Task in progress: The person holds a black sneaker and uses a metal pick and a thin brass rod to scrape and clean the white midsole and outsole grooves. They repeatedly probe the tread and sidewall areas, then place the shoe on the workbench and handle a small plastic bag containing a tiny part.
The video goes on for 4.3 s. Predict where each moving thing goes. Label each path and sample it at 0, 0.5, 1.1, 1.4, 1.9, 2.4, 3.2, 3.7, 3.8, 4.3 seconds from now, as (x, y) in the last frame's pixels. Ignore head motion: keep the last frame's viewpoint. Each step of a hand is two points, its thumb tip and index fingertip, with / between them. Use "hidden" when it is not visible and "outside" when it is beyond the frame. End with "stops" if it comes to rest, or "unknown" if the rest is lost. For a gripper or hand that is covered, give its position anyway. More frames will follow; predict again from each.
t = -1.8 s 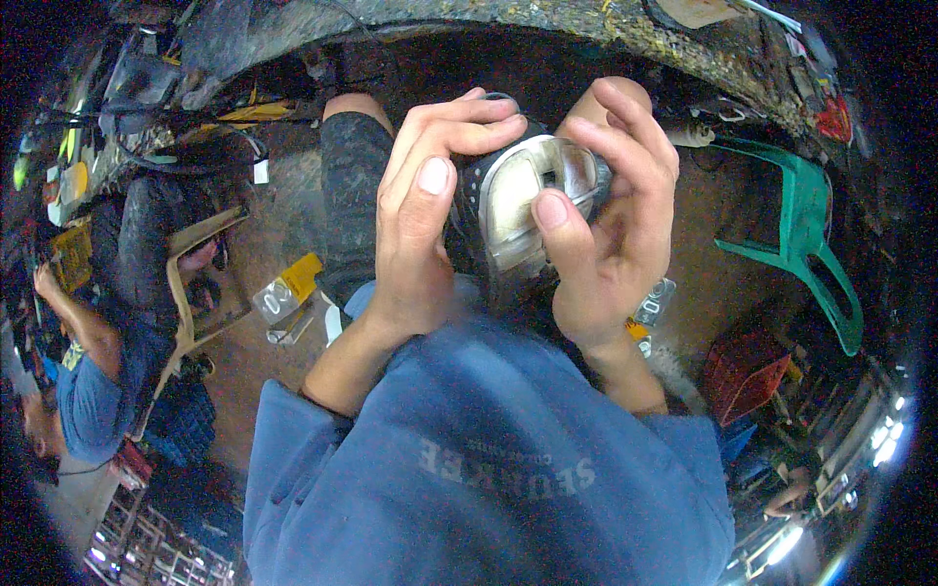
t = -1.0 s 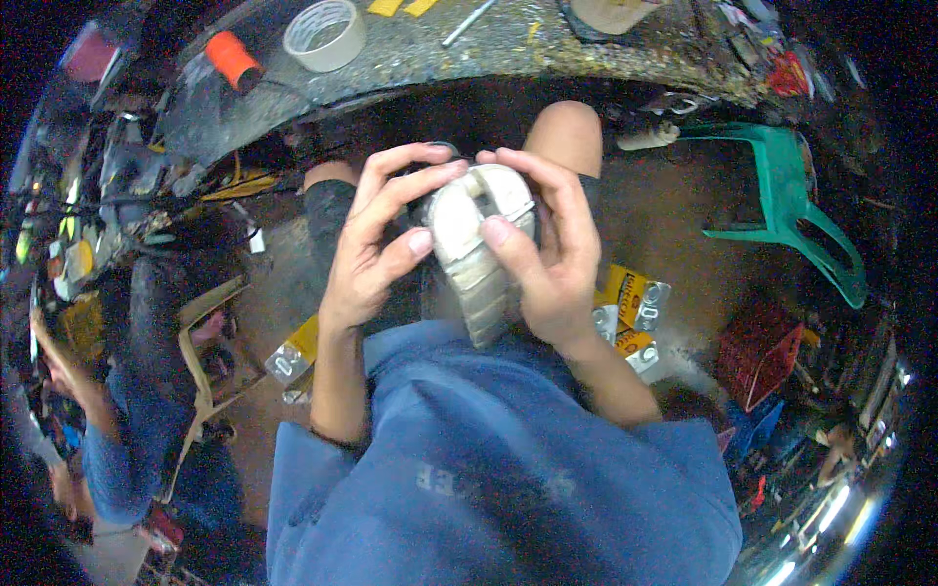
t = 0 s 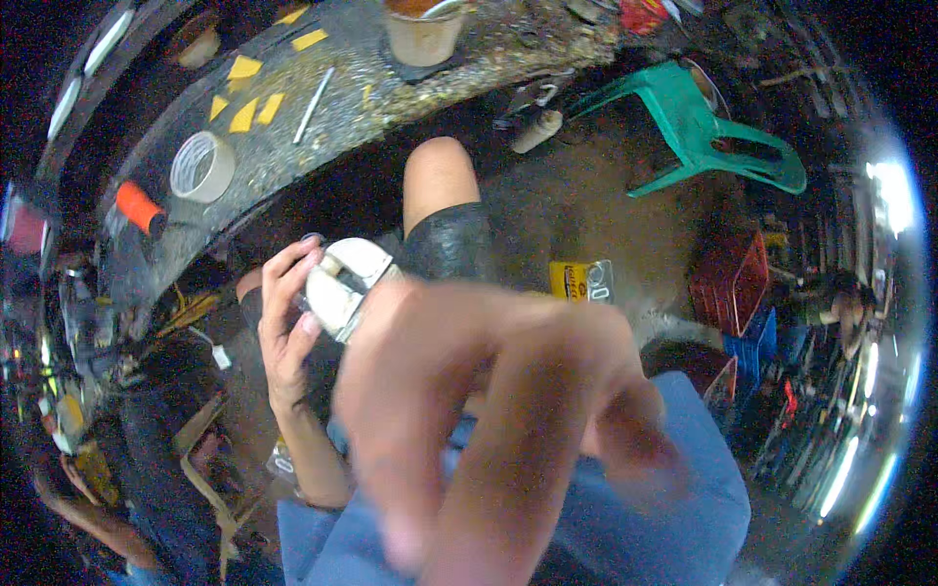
black sneaker with white sole: (349, 290) (385, 307) (386, 299) (373, 295) (380, 270) (381, 272) (331, 330) (349, 321) stops
thin brass rod: hidden hidden hidden hidden hidden (752, 63) (368, 312) (405, 323) stops
left hand: (318, 327)/(319, 253) (321, 316)/(324, 249) (310, 248)/(339, 225) (289, 237)/(319, 233) (293, 224)/(320, 220) (304, 208)/(340, 206) (268, 321)/(311, 265) (307, 322)/(331, 257) (310, 326)/(332, 259) (314, 329)/(330, 262)
right hand: (604, 491)/(466, 500) (810, 491)/outside (677, 21)/(676, 21) outside outside (759, 56)/(754, 47) (382, 300)/(363, 296) (346, 315)/(383, 313) (346, 319)/(384, 315) (337, 326)/(371, 320)

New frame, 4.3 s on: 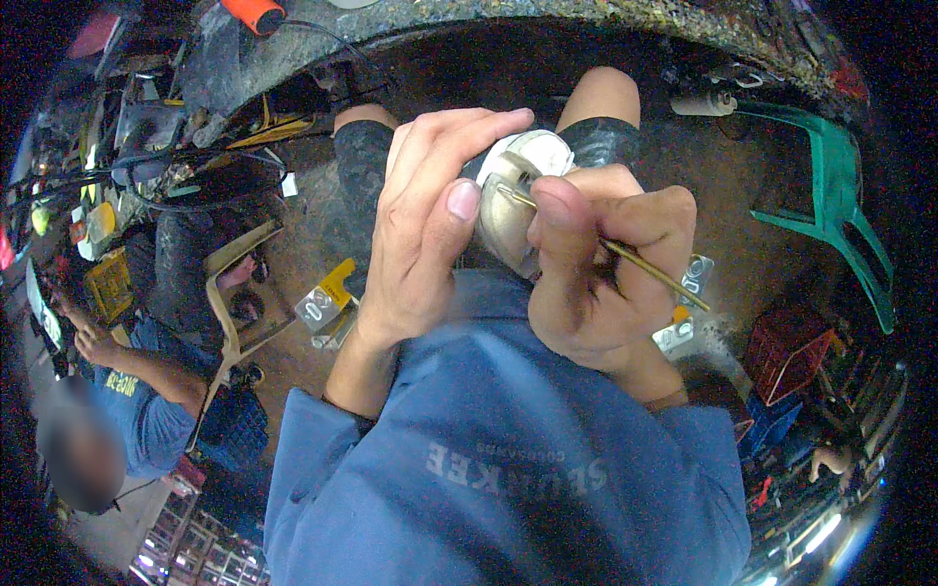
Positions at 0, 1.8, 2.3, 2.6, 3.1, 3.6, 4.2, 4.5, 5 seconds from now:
thin brass rod: (605, 245) (593, 257) stops
left hand: (476, 192)/(512, 119) (481, 215)/(502, 133) (462, 204)/(505, 137) (468, 204)/(508, 135) stops

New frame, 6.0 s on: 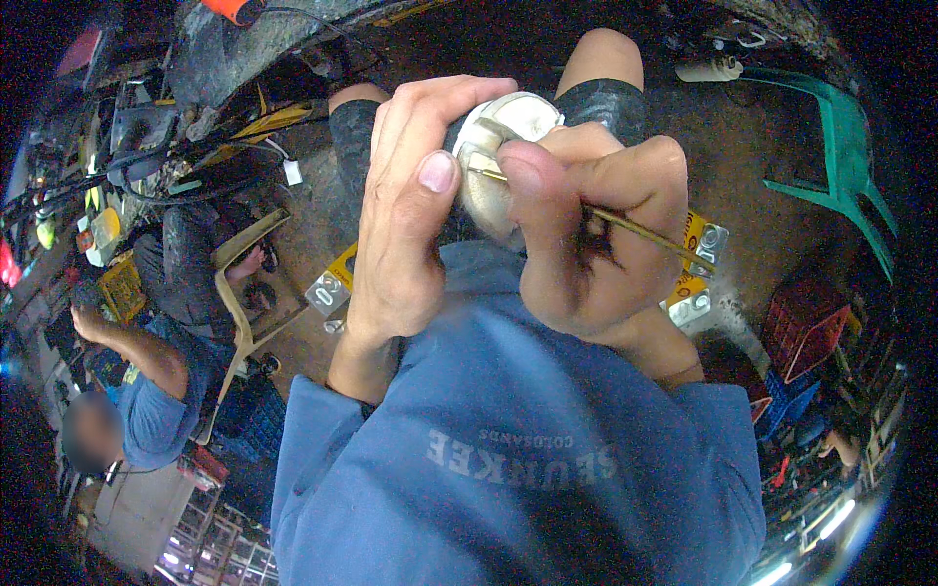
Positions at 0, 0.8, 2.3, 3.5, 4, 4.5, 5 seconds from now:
thin brass rod: (596, 212) (592, 218) (594, 209) (601, 211) (607, 221) (611, 227) (613, 230)
left hand: (444, 161)/(496, 92) (449, 160)/(495, 91) (444, 141)/(496, 88) (446, 129)/(494, 73) (481, 194)/(496, 66) (490, 247)/(500, 71) (470, 246)/(510, 75)
right hand: (504, 156)/(562, 175) (484, 180)/(533, 186) (478, 182)/(524, 203) (494, 192)/(539, 209) (502, 195)/(548, 214) (509, 195)/(556, 221) (514, 194)/(559, 215)

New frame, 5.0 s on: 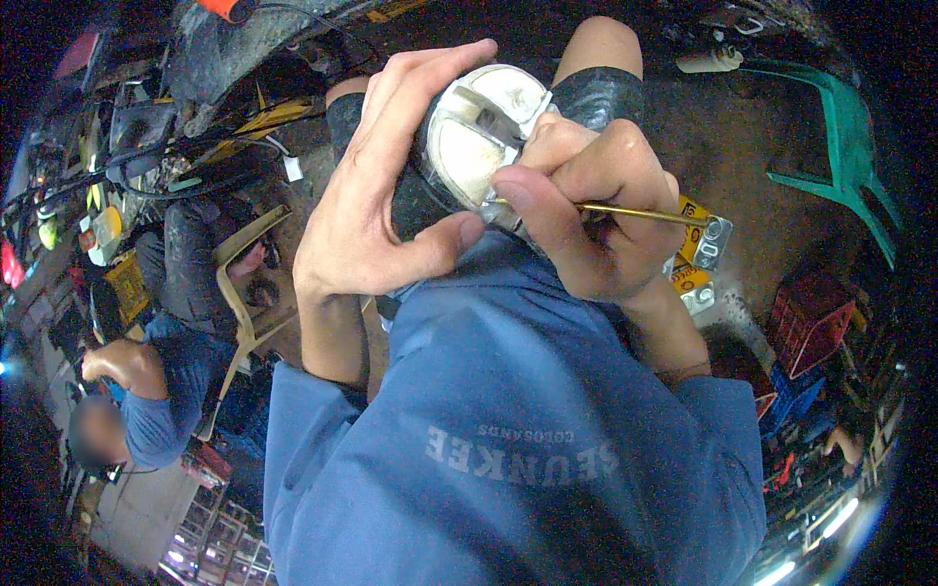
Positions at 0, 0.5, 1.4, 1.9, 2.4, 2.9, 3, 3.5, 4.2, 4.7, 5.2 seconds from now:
thin brass rod: (599, 208) (611, 202) (603, 218) (616, 196) (613, 199) (615, 189) (617, 187) (620, 187) stops
left hand: (457, 231)/(490, 56) (469, 231)/(490, 62) (470, 230)/(492, 58) (471, 229)/(495, 62) (493, 209)/(489, 69) (488, 207)/(482, 78) (487, 209)/(481, 79) unknown
right hand: (496, 174)/(542, 193) (507, 171)/(553, 185) (503, 184)/(546, 197) (525, 161)/(556, 183) (519, 160)/(553, 178) (522, 151)/(559, 177) (524, 148)/(563, 170) (529, 149)/(568, 172) (525, 149)/(565, 167) (528, 149)/(572, 170) (526, 147)/(566, 165)

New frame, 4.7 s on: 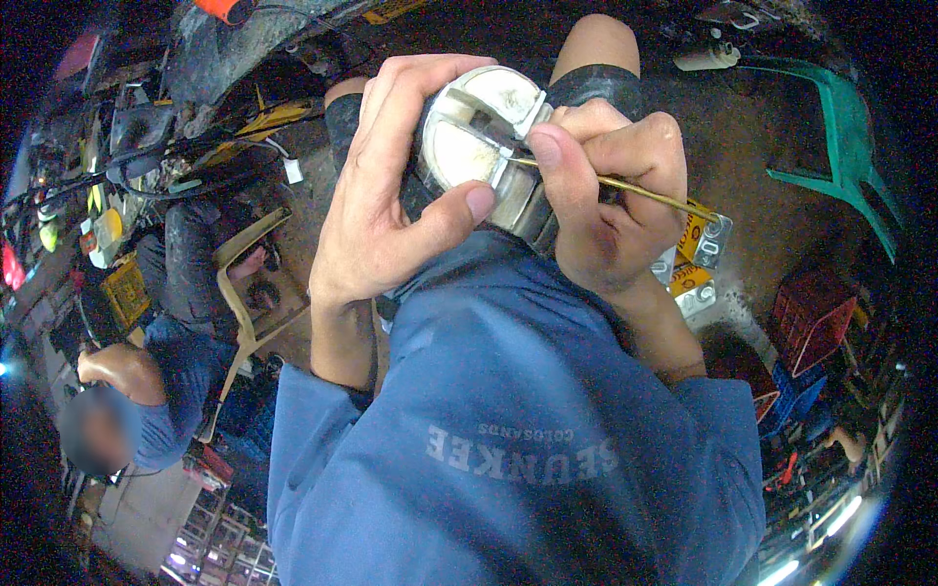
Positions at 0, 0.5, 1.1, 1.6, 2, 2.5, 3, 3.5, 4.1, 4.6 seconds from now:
black sneaker with white sole: (487, 152) (487, 152) (490, 153) (492, 155) (494, 156) (499, 154) (498, 153) (499, 155) (505, 162) (509, 165)
right hand: (518, 138)/(563, 158) (516, 137)/(557, 153) (511, 141)/(555, 160) (511, 141)/(555, 160) (505, 143)/(553, 159) (502, 142)/(554, 146) (485, 136)/(529, 151) (483, 147)/(535, 156) (484, 150)/(542, 150) (490, 151)/(541, 152)

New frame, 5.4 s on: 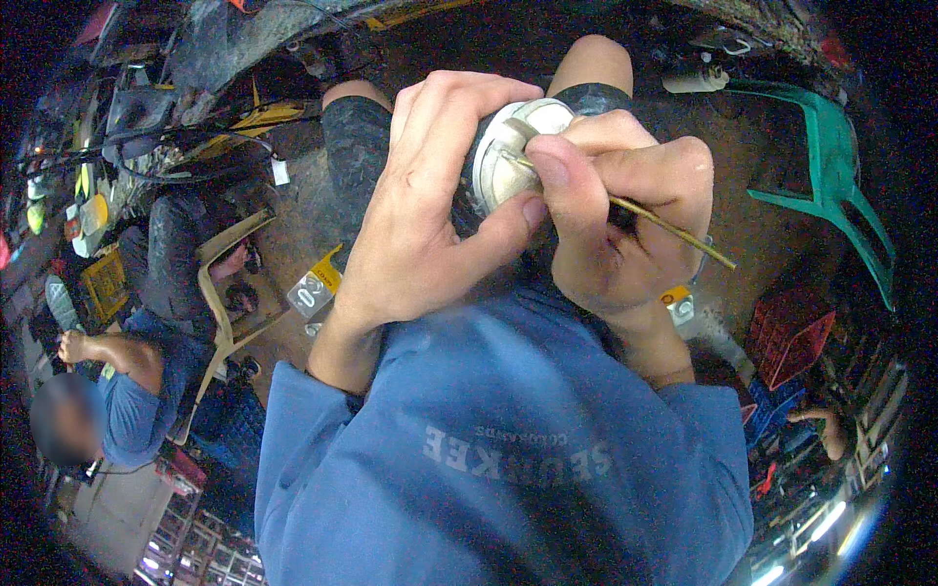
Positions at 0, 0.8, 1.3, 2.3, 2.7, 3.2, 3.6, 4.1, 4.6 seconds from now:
thin brass rod: (620, 202) (619, 203) (625, 209) (628, 218) (623, 215) (631, 222) (634, 224) (627, 242) (616, 258)
left hand: (526, 197)/(534, 101) (531, 203)/(531, 100) (525, 201)/(530, 98) (517, 200)/(516, 99) (495, 174)/(504, 89) (509, 191)/(514, 96) (516, 192)/(518, 99) (519, 195)/(520, 102) (513, 187)/(516, 97)
right hand: (518, 152)/(577, 165) (523, 149)/(567, 159) (546, 159)/(564, 170) (546, 171)/(588, 189) (542, 164)/(580, 188) (549, 167)/(589, 192) (552, 172)/(592, 197) (551, 187)/(589, 209) (539, 203)/(581, 219)

